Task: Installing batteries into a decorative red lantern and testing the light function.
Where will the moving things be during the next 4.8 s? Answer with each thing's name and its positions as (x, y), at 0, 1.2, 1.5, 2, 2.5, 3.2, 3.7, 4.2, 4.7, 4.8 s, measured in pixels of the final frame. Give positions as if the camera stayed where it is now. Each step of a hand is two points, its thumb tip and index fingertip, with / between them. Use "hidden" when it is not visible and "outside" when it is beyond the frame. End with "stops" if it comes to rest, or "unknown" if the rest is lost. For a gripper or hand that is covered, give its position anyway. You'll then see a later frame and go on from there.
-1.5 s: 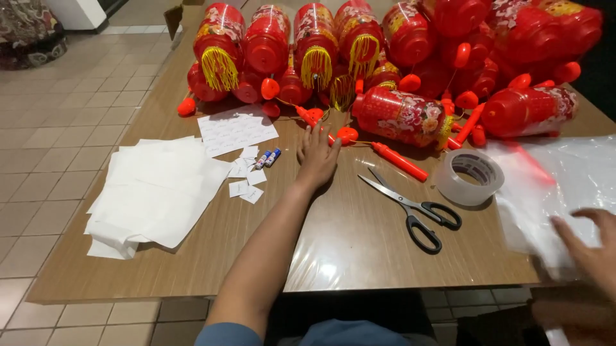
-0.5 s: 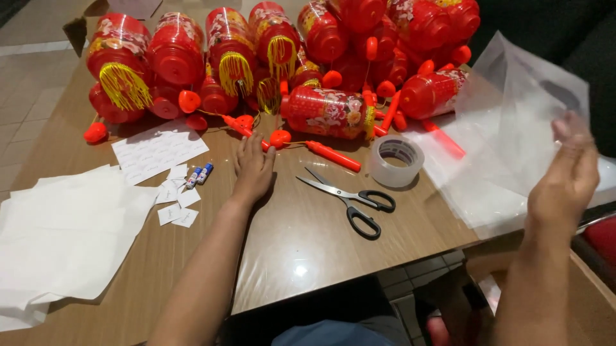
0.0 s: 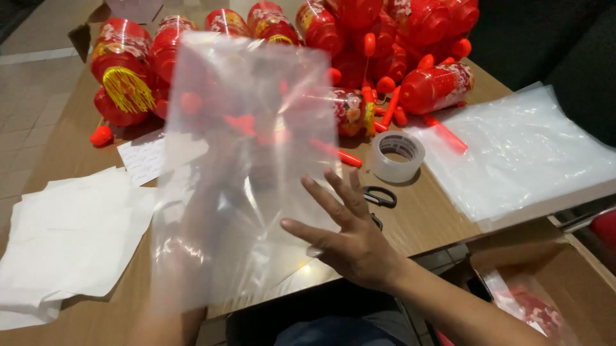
clear plastic bag: (245, 173) (205, 211) (221, 207) (254, 227) (256, 226) (224, 243) (232, 262) (230, 246) stops
left hand: (222, 107)/(261, 109) (66, 159)/(108, 128) outside (158, 177)/(159, 162) (166, 194)/(144, 183) (111, 235)/(106, 211) (120, 274)/(128, 267) (116, 238)/(118, 233) (196, 176)/(188, 160) (219, 173)/(214, 159)
right hand: (318, 238)/(298, 213) (291, 228)/(285, 209) (287, 240)/(287, 216) (312, 250)/(319, 238) (305, 232)/(313, 219) (313, 219)/(312, 204) (332, 239)/(324, 219) (338, 225)/(330, 207) (329, 154)/(334, 142) (329, 151)/(334, 140)

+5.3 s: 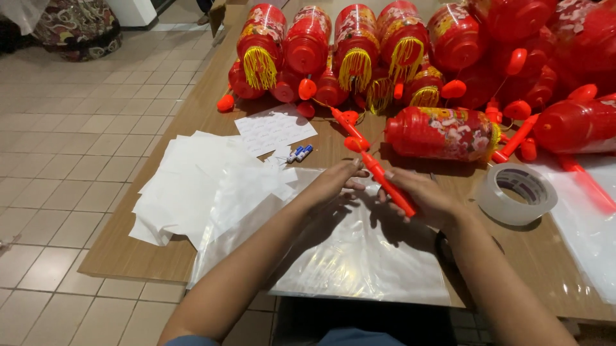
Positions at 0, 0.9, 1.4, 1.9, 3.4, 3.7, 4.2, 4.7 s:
red tubular battery handle: (390, 187) (367, 187) (369, 186) (371, 185) (380, 172) (395, 168) (390, 171) (390, 172)
small red handle cap: (368, 160) (352, 170) (349, 172) (348, 170) (346, 180) (370, 211) stops
blue and white AA battery: (304, 153) (304, 153) (304, 153) (304, 153) (304, 153) (304, 153) (304, 153) (331, 136)
blue and white AA battery: (294, 155) (294, 155) (294, 155) (294, 155) (294, 155) (294, 155) (294, 155) (309, 151)
left hand: (361, 165)/(364, 169) (348, 158)/(357, 165) (348, 161)/(356, 167) (343, 158)/(353, 164) (345, 161)/(344, 176) (344, 160)/(331, 179) (310, 152)/(295, 146) (316, 151)/(304, 145)
right hand: (388, 171)/(379, 175) (360, 191)/(365, 191) (361, 194)/(368, 194) (363, 198)/(369, 185) (372, 189)/(381, 172) (386, 182)/(392, 165) (385, 182)/(385, 169) (384, 184)/(384, 170)

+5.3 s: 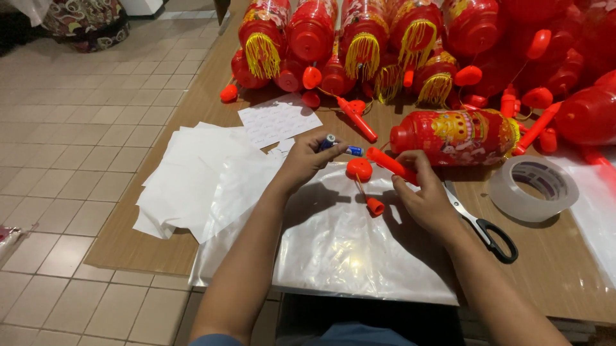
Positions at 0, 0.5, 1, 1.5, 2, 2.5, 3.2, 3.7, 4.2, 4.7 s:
red lantern with yellow tassel: (454, 137) (454, 137) (454, 137) (454, 137) (454, 137) (443, 135) (440, 132) (442, 136) stops
red tubular battery handle: (393, 166) (381, 174) (388, 167) (381, 175) (395, 171) (385, 178) (382, 181) (381, 183) stops
small red handle cap: (374, 207) (374, 207) (374, 207) (374, 207) (372, 195) (352, 165) (354, 172) (352, 176) (356, 180) (357, 182)
blue and white AA battery: (327, 142) (340, 149) (347, 147) (356, 158) (384, 142) (364, 166) hidden hidden hidden hidden
left hand: (347, 148)/(345, 148) (356, 156)/(353, 144) (352, 154)/(358, 141) (347, 147)/(356, 136) (371, 207)/(373, 195) (355, 172)/(355, 160) (359, 180)/(357, 168) (359, 185)/(357, 176) (361, 184)/(359, 178) (363, 187)/(359, 182)
right hand: (395, 180)/(396, 161) (382, 190)/(383, 171) (385, 182)/(389, 163) (376, 189)/(378, 170) (390, 176)/(389, 162) (377, 186)/(379, 168) (379, 189)/(376, 169) (381, 194)/(378, 176) (385, 194)/(379, 178) (387, 194)/(380, 180)

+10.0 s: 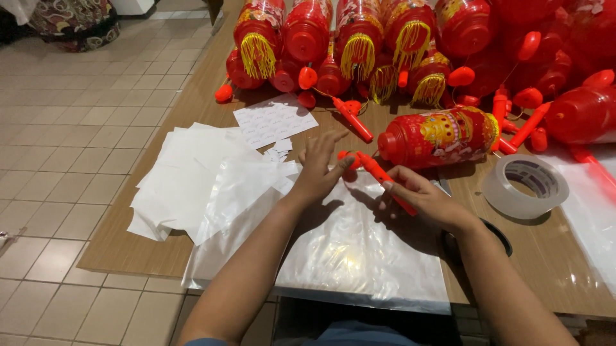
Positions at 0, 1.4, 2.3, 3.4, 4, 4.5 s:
red lantern with yellow tassel: (439, 136) (439, 136) (439, 136) (353, 152) (338, 143) (350, 162)
red tubular battery handle: (388, 184) (383, 171) (378, 176) (442, 304) (507, 204) (407, 169)
small red handle cap: (366, 161) (371, 151) (364, 157) hidden hidden (403, 131)
left hand: (357, 160)/(352, 139) (359, 162)/(357, 169) (350, 156)/(350, 169) (350, 151)/(342, 123) (312, 161)/(315, 120) (315, 141)/(340, 131)
right hand: (381, 186)/(376, 190) (386, 172)/(371, 175) (380, 178)/(368, 180) (445, 298)/(411, 280) (517, 228)/(483, 216) (406, 167)/(395, 157)

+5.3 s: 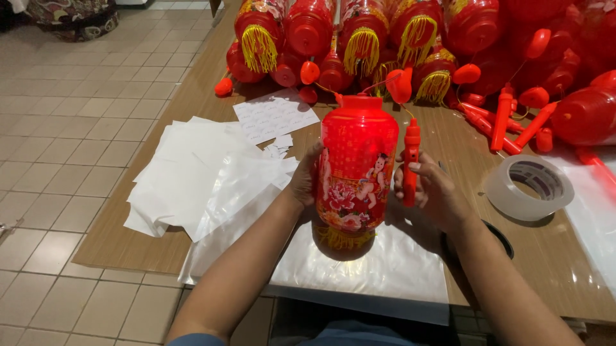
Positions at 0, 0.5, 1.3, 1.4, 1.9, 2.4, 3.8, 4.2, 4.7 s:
red lantern with yellow tassel: (356, 168) (356, 164) (364, 174) (362, 174) (375, 164) (362, 159) (359, 150) (360, 150) (353, 152)
red tubular battery handle: (411, 168) (404, 205) (420, 167) (412, 172) (431, 161) (416, 169) (419, 180) (425, 182) (414, 185)
small red handle cap: (413, 131) (399, 187) (422, 129) (412, 132) (442, 124) (419, 133) (416, 143) (420, 145) (407, 151)
left hand: (319, 134)/(350, 137) (330, 138)/(346, 127) (332, 148)/(354, 136) (334, 146)/(351, 135) (340, 141)/(346, 132) (336, 134)/(368, 145) (327, 128)/(362, 135) (327, 128)/(361, 133) (321, 131)/(360, 139)
right hand: (411, 166)/(398, 158) (412, 209)/(388, 201) (419, 156)/(406, 155) (408, 168)/(398, 160) (406, 166)/(413, 151) (404, 160)/(399, 157) (424, 151)/(405, 150) (424, 149)/(408, 153) (411, 161)/(397, 157)

